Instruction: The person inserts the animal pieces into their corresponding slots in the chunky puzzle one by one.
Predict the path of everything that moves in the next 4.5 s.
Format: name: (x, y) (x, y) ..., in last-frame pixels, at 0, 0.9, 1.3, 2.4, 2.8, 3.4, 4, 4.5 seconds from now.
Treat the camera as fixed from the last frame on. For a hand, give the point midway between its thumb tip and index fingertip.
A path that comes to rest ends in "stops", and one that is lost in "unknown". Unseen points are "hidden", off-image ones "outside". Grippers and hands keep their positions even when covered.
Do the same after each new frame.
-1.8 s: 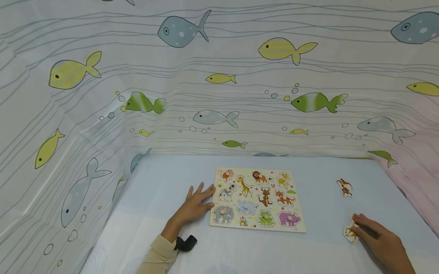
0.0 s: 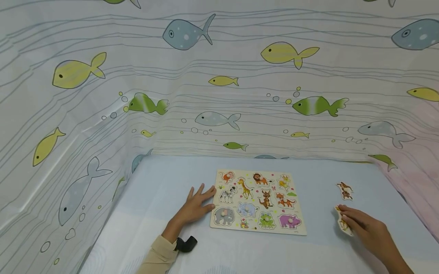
yellow giraffe puzzle piece: (344, 221) (318, 204) (300, 194) (263, 184) (255, 182) (249, 182) (246, 184) (245, 186)
right hand: (340, 217) (313, 200) (293, 191) (257, 180) (247, 178) (242, 178) (238, 179) (238, 183)

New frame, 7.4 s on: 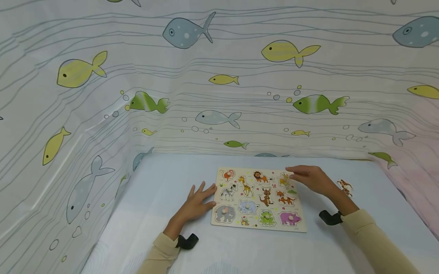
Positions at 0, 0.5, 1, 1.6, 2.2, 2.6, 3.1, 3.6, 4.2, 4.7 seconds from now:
brown kangaroo puzzle piece: (346, 186) (346, 186) (346, 186) (345, 188) (345, 188) (345, 188) (344, 189) (337, 185) (330, 182) (322, 185)
right hand: (285, 174) (322, 176) (343, 181) (340, 183) (340, 185) (340, 185) (340, 185) (334, 185) (327, 182) (318, 184)

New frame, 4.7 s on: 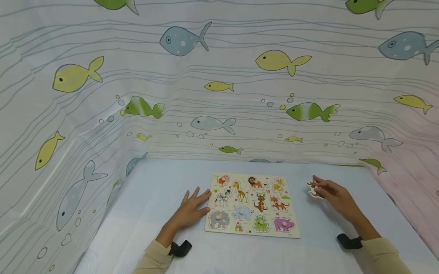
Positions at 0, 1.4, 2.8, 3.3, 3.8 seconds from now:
brown kangaroo puzzle piece: (315, 190) (271, 194) (261, 197) (261, 200) (261, 201)
right hand: (311, 189) (266, 195) (258, 200) stops

